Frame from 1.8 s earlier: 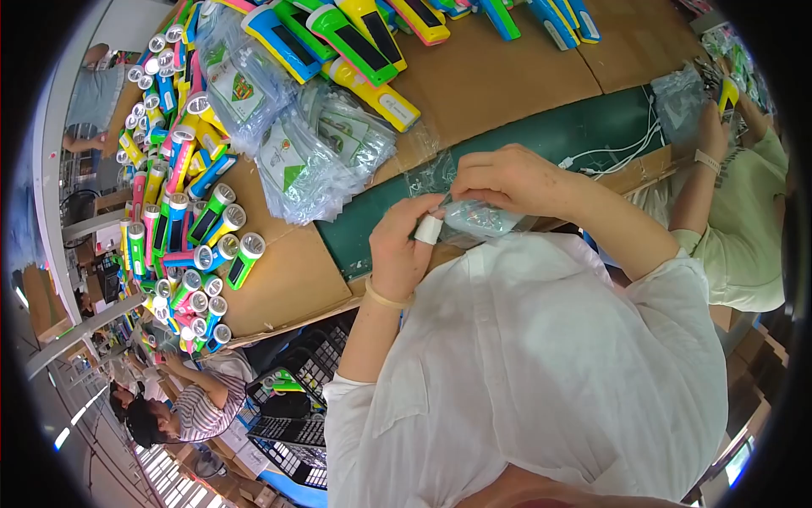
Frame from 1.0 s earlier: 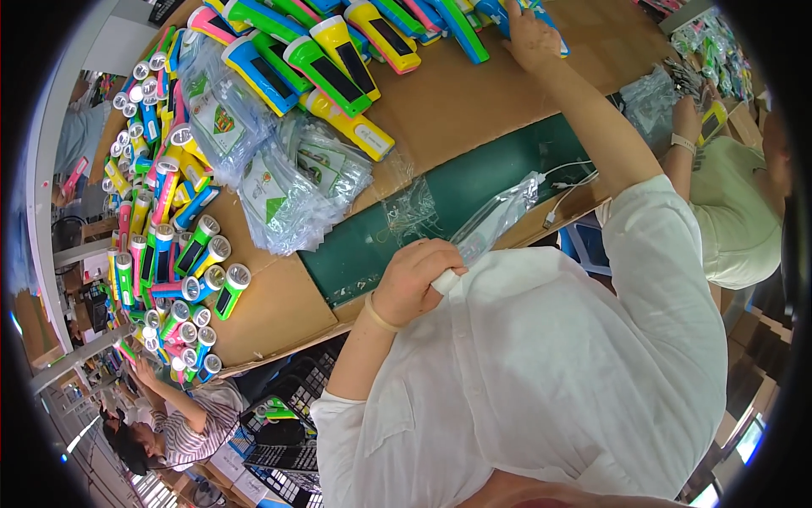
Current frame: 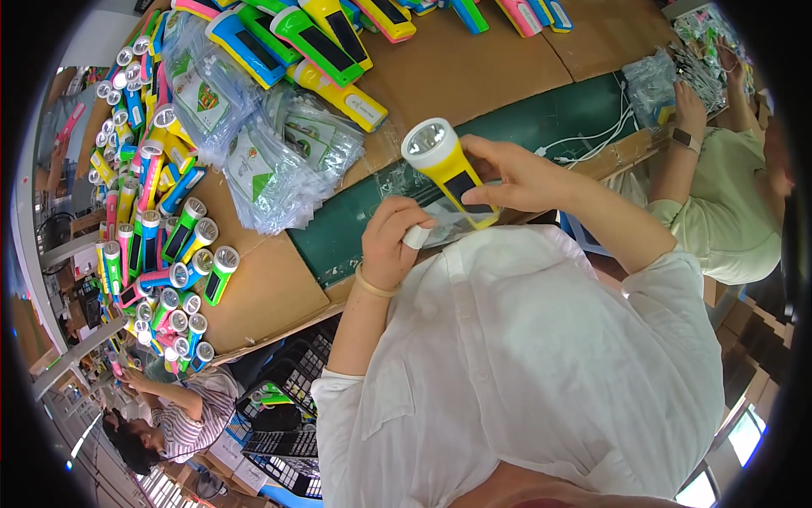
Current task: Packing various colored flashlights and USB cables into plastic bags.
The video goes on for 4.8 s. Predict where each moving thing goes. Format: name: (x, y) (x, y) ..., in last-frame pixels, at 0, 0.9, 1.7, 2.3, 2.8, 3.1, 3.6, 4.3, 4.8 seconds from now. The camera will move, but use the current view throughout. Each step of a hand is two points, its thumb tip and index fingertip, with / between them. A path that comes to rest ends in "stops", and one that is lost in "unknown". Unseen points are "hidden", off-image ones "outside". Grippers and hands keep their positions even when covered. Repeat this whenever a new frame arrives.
single clear plastic bag: (450, 222) (478, 186) (477, 184) (474, 205) (477, 181) (457, 183) hidden hidden hidden
yellow and blue flashlight: (452, 173) (485, 184) (482, 183) (455, 206) (490, 172) (456, 186) hidden hidden hidden
single white USB cable: (590, 137) (590, 137) (504, 153) (461, 187) (480, 148) (458, 165) hidden hidden hidden
left hand: (428, 222)/(426, 217) (434, 217)/(428, 210) (437, 215)/(431, 206) (424, 216)/(421, 206) (410, 219)/(409, 207) (386, 207)/(387, 200) (359, 211)/(361, 209) (400, 219)/(399, 209) (399, 227)/(400, 217)
right hand: (464, 202)/(443, 160) (558, 145)/(550, 132) (536, 135)/(552, 136) (463, 195)/(460, 185) (435, 212)/(436, 199) (508, 151)/(511, 143) unknown

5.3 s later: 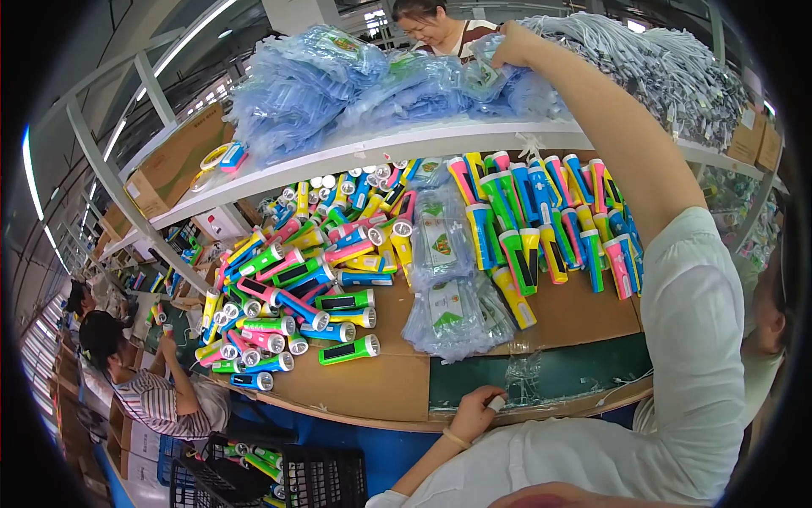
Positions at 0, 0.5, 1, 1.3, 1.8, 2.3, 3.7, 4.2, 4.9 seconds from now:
stack of clear printed bags: (483, 70) (477, 65) (522, 68) (473, 247) (492, 278) (538, 278) (572, 266) (565, 277) (555, 282)
left hand: (500, 400)/(503, 394) (495, 401)/(500, 394) (484, 359)/(487, 345) (510, 318)/(506, 272) (532, 316)/(524, 299) (546, 329)/(524, 285) (556, 326)/(566, 307) (569, 350)/(578, 337) (564, 336)/(558, 303)
right hand: (492, 69)/(501, 36) (492, 48)/(494, 23) (575, 68)/(580, 30) (567, 276)/(581, 220) (555, 314)/(553, 265) (583, 296)/(577, 262) (582, 317)/(598, 279) (585, 310)/(591, 281) (581, 317)/(588, 283)

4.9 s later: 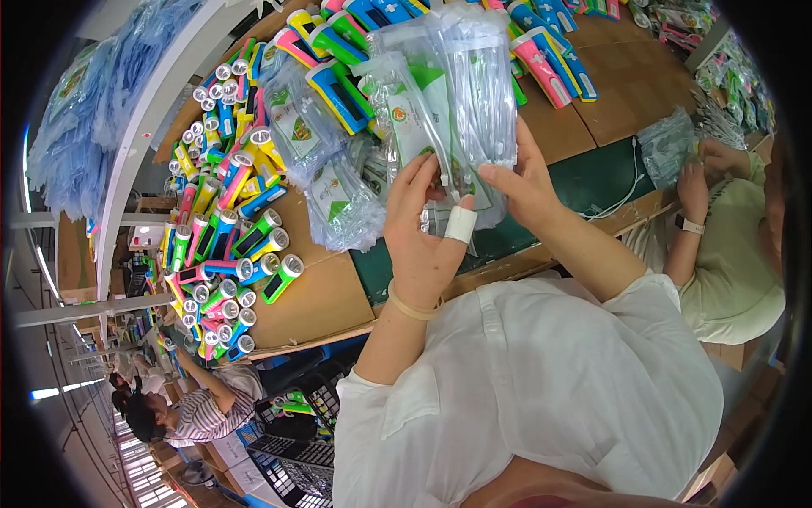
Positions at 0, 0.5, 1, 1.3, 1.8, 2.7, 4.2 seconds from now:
stack of clear printed bags: (450, 114) (455, 122) (461, 119) (448, 125) (453, 169) (472, 241) (487, 242)
left hand: (463, 200)/(433, 159) (476, 202)/(447, 165) (496, 213)/(437, 166) (501, 216)/(439, 165) (434, 221)/(438, 183) (449, 230)/(455, 211) (480, 228)/(472, 188)
right hand: (480, 167)/(483, 111) (498, 164)/(484, 114) (504, 189)/(480, 132) (502, 194)/(461, 155) (491, 208)/(462, 169) (490, 215)/(480, 186) unknown

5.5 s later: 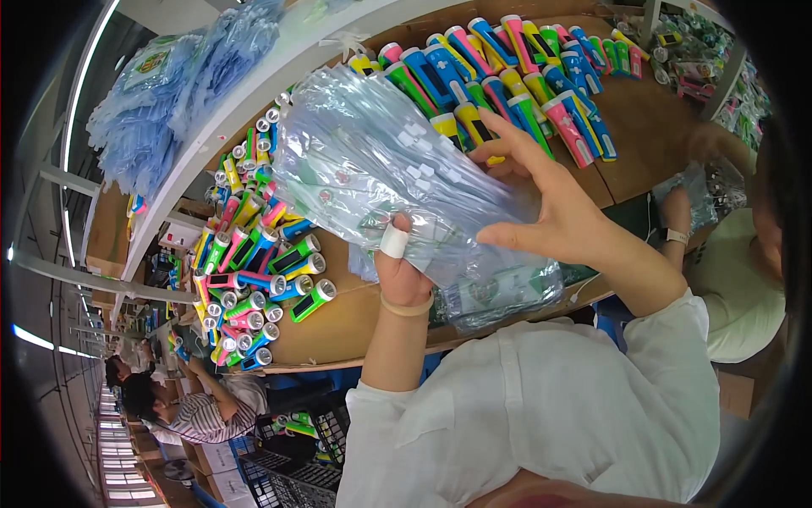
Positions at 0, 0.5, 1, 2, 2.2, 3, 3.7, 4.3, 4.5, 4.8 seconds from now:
thick stack of clear printed bags: (393, 178) (423, 178) (460, 183) (561, 163) (569, 177) (594, 216) (594, 239) (598, 244) (599, 248) (605, 262)
left hand: (401, 220)/(408, 197) (439, 239)/(439, 208) (499, 258)/(452, 197) (505, 254)/(521, 236) (507, 257)/(511, 239) (512, 261)/(511, 207) (537, 274)/(548, 245) (544, 279)/(553, 249) (544, 294)/(555, 253) (543, 300)/(559, 262)
right hand: (484, 239)/(480, 118) (492, 236)/(475, 167) (528, 198)/(497, 177) (539, 218)/(526, 180) (546, 214)/(531, 180) (566, 215)/(545, 180) (583, 221)/(558, 185) (594, 227)/(566, 192) (597, 230)/(569, 196) (602, 235)/(574, 203)

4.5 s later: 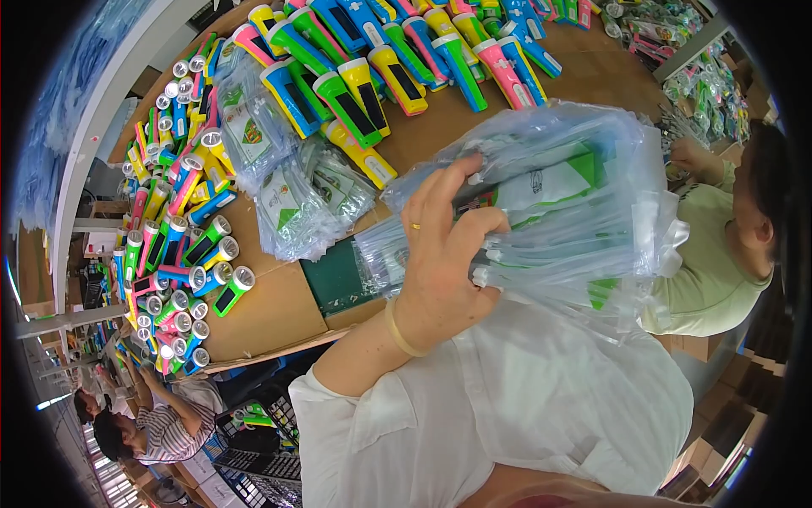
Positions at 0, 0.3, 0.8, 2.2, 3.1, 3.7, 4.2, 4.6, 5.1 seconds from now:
thick stack of clear printed bags: (552, 213) (559, 229) (548, 230) (370, 197) (417, 261) (438, 238) (435, 218) (440, 244) (440, 254)
left hand: (486, 270)/(501, 226) (486, 276)/(506, 237) (485, 269)/(505, 225) (292, 274)/(281, 237) (411, 267)/(414, 231) (431, 237)/(414, 205) (423, 210)/(406, 186) (421, 225)/(402, 206) (407, 222)/(398, 211)
right hand: (545, 188)/(511, 149) (551, 194)/(517, 158) (536, 184)/(501, 143) (463, 196)/(444, 147) (438, 249)/(404, 217) (447, 225)/(439, 193) (438, 201)/(432, 175) (437, 221)/(427, 182) (434, 247)/(416, 200)

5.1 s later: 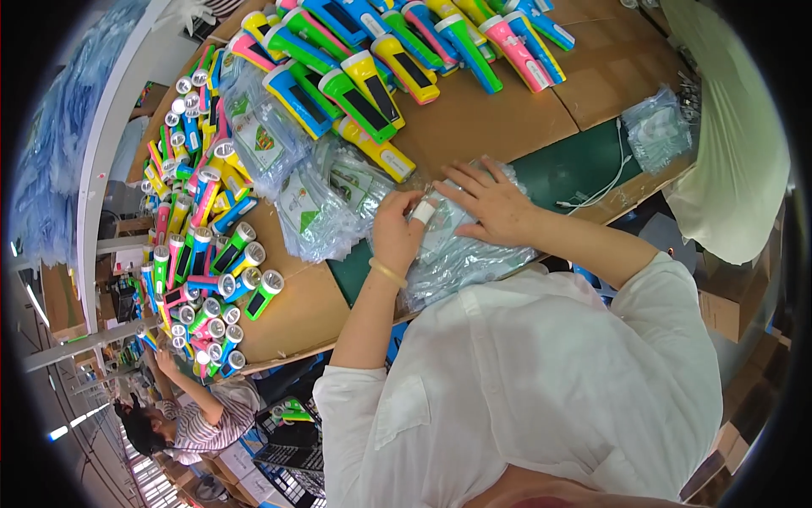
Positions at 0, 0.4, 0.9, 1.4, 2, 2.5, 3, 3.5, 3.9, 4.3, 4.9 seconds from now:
bundle of white USB cables: hidden hidden hidden hidden hidden hidden (298, 149) (430, 193) (432, 247) (377, 162) (363, 172)
left hand: (431, 207)/(420, 196) (420, 204)/(417, 180) (448, 214)/(443, 182) (461, 207)/(451, 179) (462, 205)/(449, 179) (460, 206)/(447, 179) (284, 224)/(294, 192) (432, 242)/(413, 211) (401, 235)/(389, 228) (409, 238)/(406, 232) (386, 261)/(393, 246)

